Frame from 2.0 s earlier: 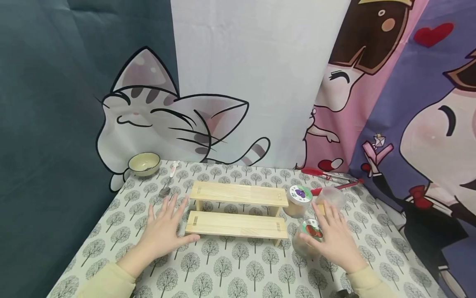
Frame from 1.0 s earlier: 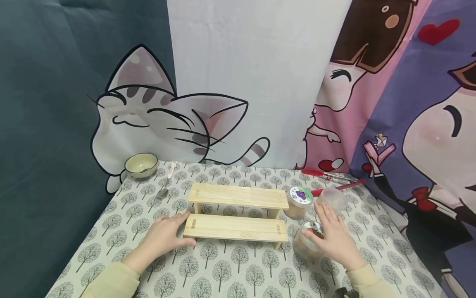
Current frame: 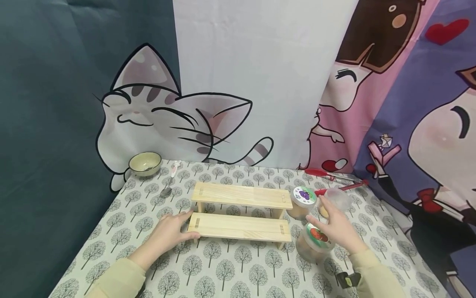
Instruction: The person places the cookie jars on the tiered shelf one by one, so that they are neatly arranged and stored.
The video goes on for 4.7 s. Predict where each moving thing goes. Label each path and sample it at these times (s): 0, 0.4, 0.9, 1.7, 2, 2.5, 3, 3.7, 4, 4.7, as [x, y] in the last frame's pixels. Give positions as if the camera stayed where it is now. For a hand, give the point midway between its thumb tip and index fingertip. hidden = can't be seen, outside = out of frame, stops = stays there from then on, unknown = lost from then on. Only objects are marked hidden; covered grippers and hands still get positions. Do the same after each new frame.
right hand: [315, 206] [314, 201] [312, 198] [309, 192] [310, 194] [312, 192] [309, 191] [308, 195] [306, 195] [304, 196]

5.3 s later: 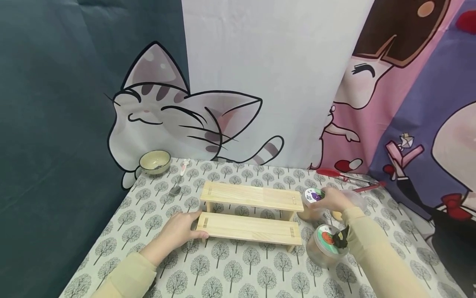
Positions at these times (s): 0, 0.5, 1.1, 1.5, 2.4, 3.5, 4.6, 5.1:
cookie jar with purple grape lid: [311, 204] [311, 204] [316, 199] [318, 195] [319, 188] [296, 185] [260, 183] [252, 182]
right hand: [315, 200] [315, 199] [320, 191] [323, 187] [323, 179] [297, 176] [261, 173] [251, 173]

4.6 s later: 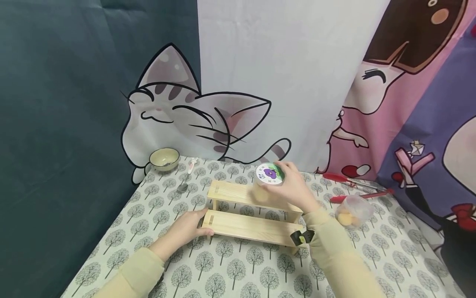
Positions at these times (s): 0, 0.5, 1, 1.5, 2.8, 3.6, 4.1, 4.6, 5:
cookie jar with purple grape lid: [266, 183] [258, 182] [248, 182] [244, 182] stops
right hand: [268, 173] [258, 173] [248, 173] [244, 172] [252, 172] [271, 174] [285, 175] [304, 179] [318, 184]

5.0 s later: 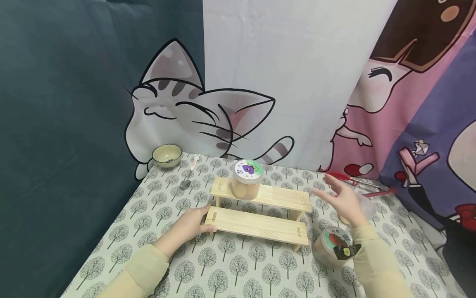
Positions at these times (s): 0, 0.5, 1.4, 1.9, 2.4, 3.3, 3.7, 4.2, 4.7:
right hand: [322, 182] [341, 187] [359, 196] [366, 200] [370, 204] [369, 207] [369, 207] [369, 208] [372, 205]

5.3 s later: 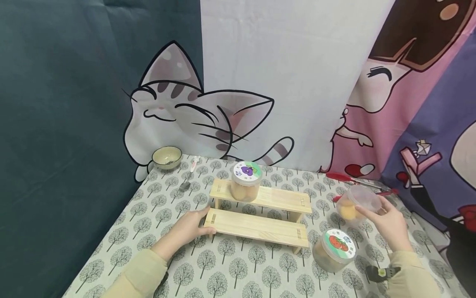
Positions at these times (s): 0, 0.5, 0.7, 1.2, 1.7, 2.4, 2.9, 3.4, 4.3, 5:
cookie jar with plain clear top: [358, 204] [352, 200] [349, 198] [341, 196] [334, 196] [320, 194] [307, 193] [294, 189] [286, 189] [286, 188]
right hand: [371, 201] [363, 196] [361, 194] [354, 193] [345, 192] [330, 189] [316, 186] [302, 183] [294, 181] [296, 182]

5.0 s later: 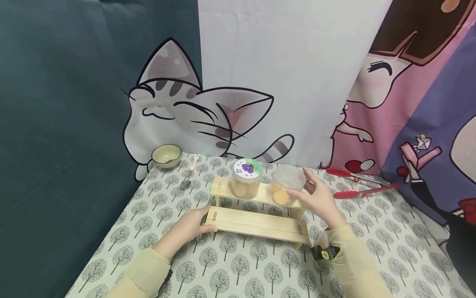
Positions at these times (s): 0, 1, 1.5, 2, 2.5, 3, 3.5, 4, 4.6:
right hand: [297, 179] [309, 194] [321, 203] [330, 211] [336, 219] [339, 226] [340, 233] [342, 238] [342, 237]

